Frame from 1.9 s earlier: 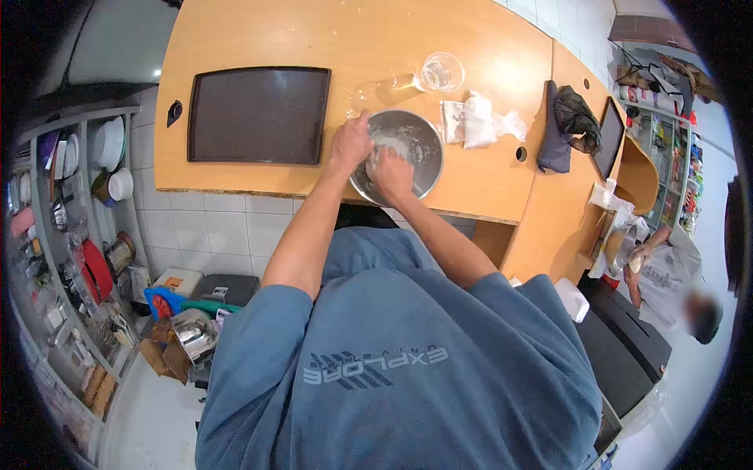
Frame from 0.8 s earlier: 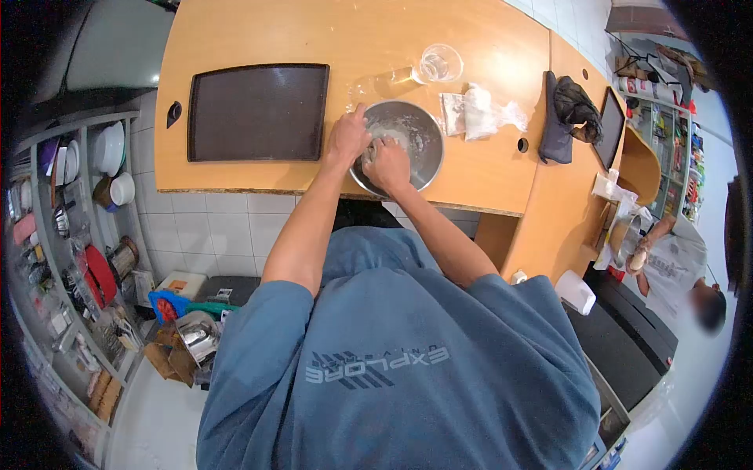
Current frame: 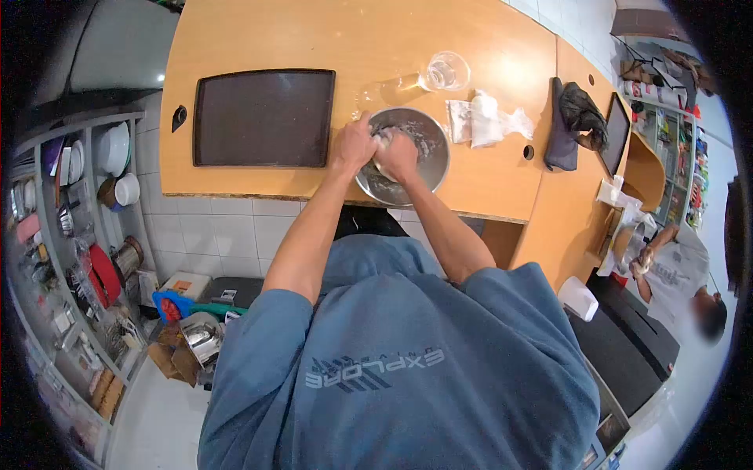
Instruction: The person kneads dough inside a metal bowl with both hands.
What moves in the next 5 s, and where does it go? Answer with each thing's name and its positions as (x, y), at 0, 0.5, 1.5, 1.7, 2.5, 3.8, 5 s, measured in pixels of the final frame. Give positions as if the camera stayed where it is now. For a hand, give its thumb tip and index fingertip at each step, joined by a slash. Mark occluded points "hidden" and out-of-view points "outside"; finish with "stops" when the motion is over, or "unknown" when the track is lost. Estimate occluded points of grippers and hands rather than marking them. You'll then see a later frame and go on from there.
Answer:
pale dough ball: (385, 157) (392, 160) (380, 153) (383, 156) (375, 161) (381, 152) (389, 142)
right hand: (372, 141)/(384, 137) (384, 155)/(396, 145) (375, 140)/(389, 132) (374, 140)/(390, 131) (371, 158)/(381, 149) (371, 151)/(388, 137) (385, 108)/(387, 125)

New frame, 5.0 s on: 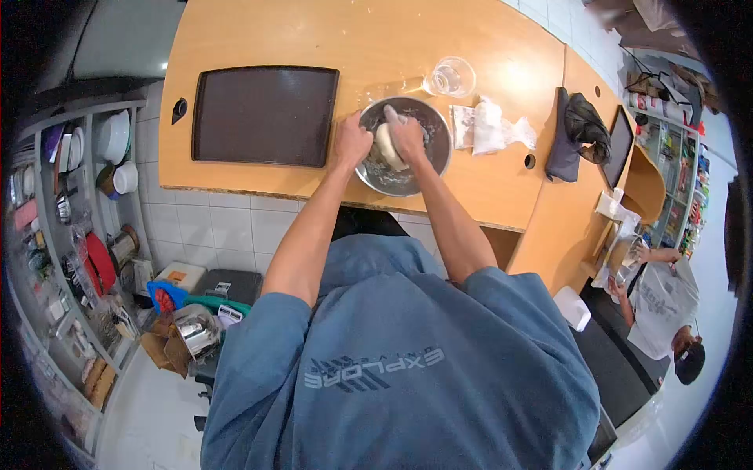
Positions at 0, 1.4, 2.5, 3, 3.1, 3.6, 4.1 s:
pale dough ball: (389, 146) (381, 153) (386, 158) (382, 156) (381, 155) (388, 154) (375, 170)
right hand: (387, 111)/(388, 128) (378, 145)/(389, 140) (392, 154)/(400, 142) (379, 152)/(392, 142) (379, 145)/(391, 138) (384, 154)/(399, 135) (369, 168)/(377, 154)

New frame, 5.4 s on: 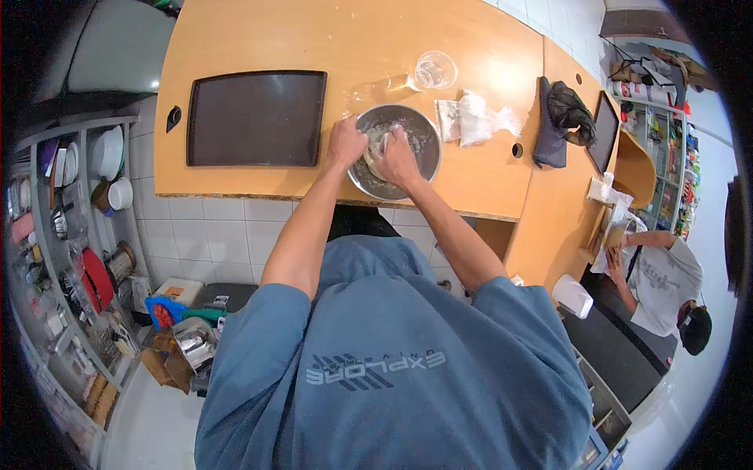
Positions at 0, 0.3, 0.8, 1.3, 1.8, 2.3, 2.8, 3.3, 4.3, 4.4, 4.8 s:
right hand: (372, 150)/(386, 140) (371, 162)/(384, 141) (371, 146)/(383, 140) (371, 144)/(390, 130) (376, 147)/(394, 129) (378, 157)/(387, 131) (386, 160)/(389, 135) (382, 150)/(391, 133) (370, 149)/(378, 144) (370, 149)/(379, 143) (373, 138)/(381, 137)

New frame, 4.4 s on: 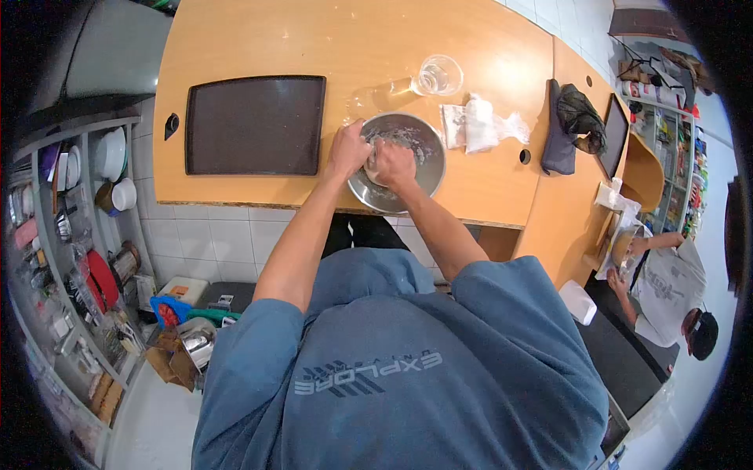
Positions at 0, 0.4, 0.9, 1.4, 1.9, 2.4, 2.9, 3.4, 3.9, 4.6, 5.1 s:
pale dough ball: (376, 164) (380, 167) (383, 157) (377, 163) (390, 171) (385, 177) (376, 174) (383, 170) (385, 180) (374, 176) (387, 166)
right hand: (372, 157)/(381, 151) (375, 146)/(383, 145) (382, 156)/(396, 153) (376, 160)/(386, 150) (379, 145)/(402, 141) (382, 177)/(390, 164) (373, 163)/(380, 157) (374, 149)/(384, 144) (375, 162)/(393, 153) (369, 169)/(377, 162) (384, 140)/(387, 147)

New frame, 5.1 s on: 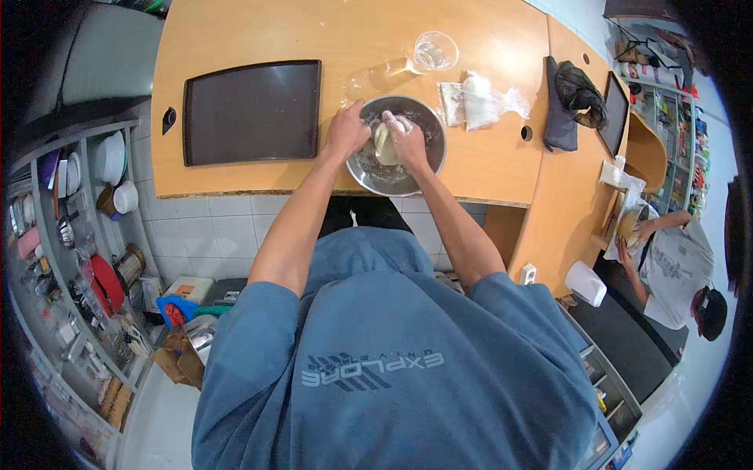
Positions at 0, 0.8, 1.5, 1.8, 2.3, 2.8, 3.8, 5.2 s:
pale dough ball: (387, 145) (384, 162) (377, 156) (379, 153) (376, 160) (370, 156) (384, 164) (378, 160)
right hand: (383, 117)/(386, 126) (374, 161)/(390, 152) (377, 137)/(384, 133) (384, 129)/(395, 137) (371, 152)/(380, 143) (364, 146)/(374, 142) (369, 139)/(384, 138) (373, 125)/(385, 136)

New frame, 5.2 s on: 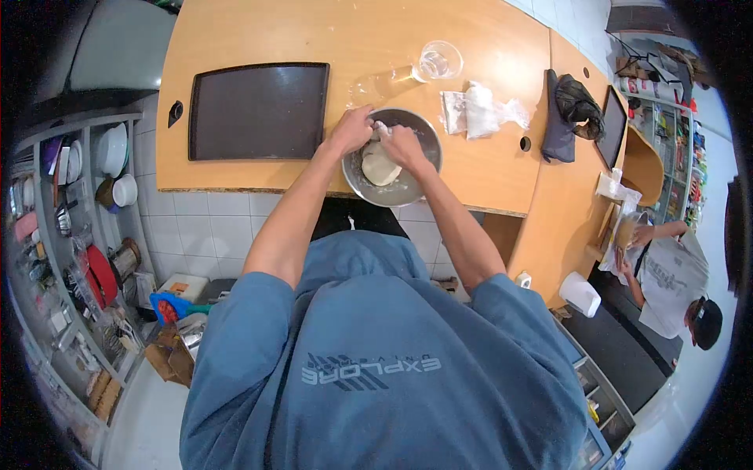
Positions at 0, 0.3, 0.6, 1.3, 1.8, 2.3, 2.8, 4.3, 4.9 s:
right hand: (376, 130)/(388, 141) (376, 138)/(385, 141) (362, 163)/(368, 157) (364, 167)/(372, 163) (366, 143)/(374, 147) (374, 138)/(374, 145) (368, 152)/(385, 156) (370, 167)/(384, 158) (364, 162)/(376, 156)

